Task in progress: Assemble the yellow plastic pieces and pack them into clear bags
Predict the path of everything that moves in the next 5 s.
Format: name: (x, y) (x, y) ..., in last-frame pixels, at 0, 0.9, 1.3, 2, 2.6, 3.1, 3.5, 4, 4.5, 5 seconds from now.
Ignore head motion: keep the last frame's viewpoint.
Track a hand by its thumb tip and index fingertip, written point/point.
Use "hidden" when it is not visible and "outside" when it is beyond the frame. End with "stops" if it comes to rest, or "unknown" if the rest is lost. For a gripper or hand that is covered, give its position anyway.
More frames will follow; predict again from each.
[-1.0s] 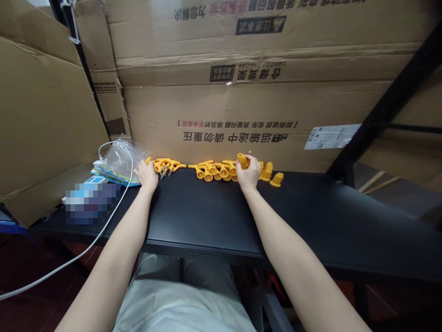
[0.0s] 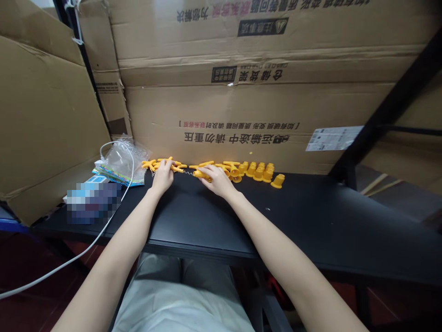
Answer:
yellow T-handle corkscrew: (175, 169) (182, 176) (183, 175) stops
left hand: (169, 170)/(176, 165) (180, 178)/(182, 175) (181, 177)/(182, 172) (179, 175)/(180, 169) (182, 175)/(182, 169) (186, 175)/(182, 169) stops
right hand: (201, 177)/(196, 170) (199, 180)/(192, 173) (199, 179)/(193, 171) (205, 163)/(202, 181) (206, 163)/(205, 181) (203, 174)/(200, 165) (203, 172)/(201, 166) (204, 171)/(201, 169) stops

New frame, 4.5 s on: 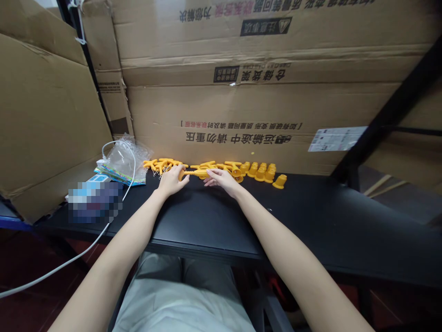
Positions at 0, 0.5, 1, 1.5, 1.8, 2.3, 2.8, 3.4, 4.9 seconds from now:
yellow bell-shaped plastic sleeve: (202, 173) (202, 172) (202, 173) (203, 173) (202, 172) (201, 173) (203, 173) (223, 158) (237, 171)
yellow T-handle corkscrew: (186, 172) (186, 172) (187, 173) (187, 173) (186, 173) (186, 172) (187, 173) (211, 153) (233, 165)
left hand: (188, 176)/(186, 170) (188, 176)/(186, 170) (188, 176)/(187, 170) (188, 176)/(187, 170) (188, 175)/(186, 170) (188, 175)/(186, 170) (189, 176)/(188, 170) (189, 175)/(186, 162) (186, 178)/(186, 181)
right hand: (206, 170)/(202, 173) (206, 172)/(203, 172) (206, 167)/(206, 177) (209, 164)/(204, 180) (204, 173)/(202, 173) (205, 171)/(203, 177) (207, 169)/(202, 170) (216, 160)/(219, 155) (275, 176)/(279, 180)

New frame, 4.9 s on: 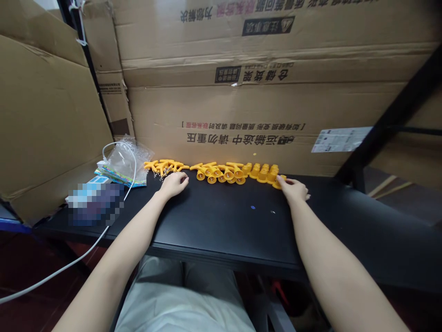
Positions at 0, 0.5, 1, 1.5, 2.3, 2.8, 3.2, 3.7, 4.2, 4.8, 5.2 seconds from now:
yellow bell-shaped plastic sleeve: (280, 182) (272, 180) (264, 180) (233, 184) (229, 181) (229, 181) (228, 181) (227, 181) (225, 178) (214, 180) (214, 181)
yellow T-handle corkscrew: hidden hidden hidden hidden (166, 167) (168, 159) (184, 175) (192, 187) (194, 180) stops
left hand: (187, 179)/(187, 183) (187, 179)/(187, 183) (168, 180)/(171, 173) (164, 178)/(167, 174) (170, 163)/(171, 163) (170, 146)/(171, 146) (187, 161)/(189, 161) (198, 176)/(194, 183) (194, 183)/(192, 183) (191, 180)/(193, 179) (192, 181)/(197, 173)
right hand: (278, 178)/(282, 181) (265, 183)/(267, 181) (261, 184)/(264, 182) (230, 189)/(233, 189) (224, 185)/(228, 187) (224, 185)/(229, 187) (224, 185)/(222, 182) (223, 186)/(220, 180) (222, 181)/(220, 177) (211, 184)/(207, 176) (211, 184)/(206, 177)

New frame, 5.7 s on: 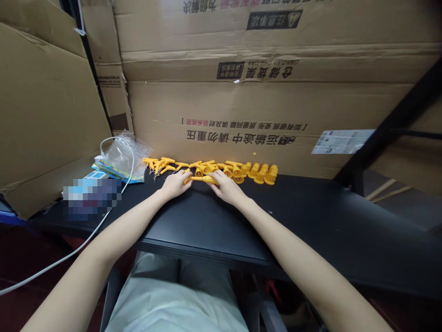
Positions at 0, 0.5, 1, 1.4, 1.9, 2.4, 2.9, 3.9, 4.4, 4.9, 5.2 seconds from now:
yellow bell-shaped plastic sleeve: (211, 180) (208, 176) (207, 175) (208, 176) (206, 176) (206, 174) (206, 174) (205, 175) (225, 161) (230, 162) (221, 168)
yellow T-handle corkscrew: (191, 178) (188, 177) (187, 174) (187, 176) (187, 175) (187, 174) (187, 174) (187, 175) (207, 155) (229, 153) (218, 162)
left hand: (190, 181)/(192, 177) (188, 180)/(189, 176) (187, 178)/(188, 172) (187, 179)/(188, 173) (187, 178)/(188, 173) (189, 178)/(188, 170) (191, 178)/(188, 171) (191, 177)/(188, 172) (190, 177)/(190, 162) (190, 181)/(194, 172) (190, 181)/(194, 175)
right hand: (210, 183)/(205, 177) (212, 182)/(211, 171) (212, 174)/(212, 177) (213, 174)/(214, 181) (210, 178)/(211, 179) (210, 180)/(209, 168) (210, 177)/(208, 171) (210, 175)/(207, 174) (228, 161)/(231, 162) (227, 168)/(228, 157) (220, 173)/(218, 167)

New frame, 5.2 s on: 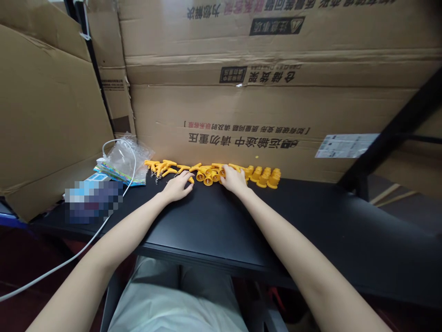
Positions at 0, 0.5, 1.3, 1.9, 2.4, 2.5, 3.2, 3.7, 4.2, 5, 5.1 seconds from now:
yellow bell-shaped plastic sleeve: (273, 182) (273, 182) (271, 182) (272, 163) (207, 183) (206, 185) (213, 176) (211, 175) (207, 175) (206, 177) (205, 179)
yellow T-handle corkscrew: (191, 179) (191, 179) (189, 179) (184, 183) (183, 183) (184, 183) (186, 175) (188, 174) (187, 176) stops
left hand: (192, 185)/(196, 178) (192, 186)/(196, 182) (184, 186)/(189, 179) (181, 186)/(186, 178) (179, 183)/(188, 183) (178, 185)/(188, 185) (184, 178)/(185, 175) (187, 178)/(187, 175) (187, 179)/(188, 175) (183, 181)/(185, 176) (183, 180)/(185, 175)
right hand: (223, 176)/(220, 170) (244, 163)/(247, 153) (264, 185)/(266, 181) (265, 168)/(274, 161) (204, 187)/(205, 181) (203, 190)/(203, 183) (212, 181)/(205, 171) (214, 180)/(206, 170) (210, 180)/(208, 169) (205, 180)/(205, 175) (205, 177)/(205, 181)

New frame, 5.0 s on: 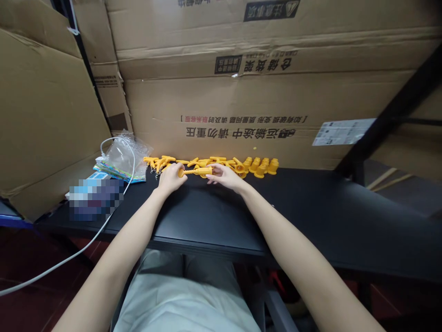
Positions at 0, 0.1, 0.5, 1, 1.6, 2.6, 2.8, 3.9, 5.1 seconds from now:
yellow bell-shaped plastic sleeve: (204, 171) (203, 172) (203, 170) (202, 171) (203, 172) (201, 170) (202, 170) (204, 172) (237, 152)
yellow T-handle corkscrew: (184, 172) (184, 173) (183, 171) (183, 171) (183, 173) (182, 170) (182, 170) (186, 171) (227, 145)
left hand: (183, 176)/(184, 171) (182, 176)/(184, 170) (181, 175)/(183, 170) (181, 174)/(184, 169) (188, 175)/(185, 171) (190, 174)/(183, 169) (190, 175)/(183, 169) (182, 172)/(185, 168) (196, 186)/(202, 172)
right hand: (204, 174)/(204, 169) (205, 171)/(205, 175) (204, 174)/(205, 169) (205, 169)/(210, 177) (204, 169)/(206, 172) (206, 167)/(208, 173) (203, 170)/(206, 170) (199, 175)/(203, 180) (231, 154)/(232, 151)

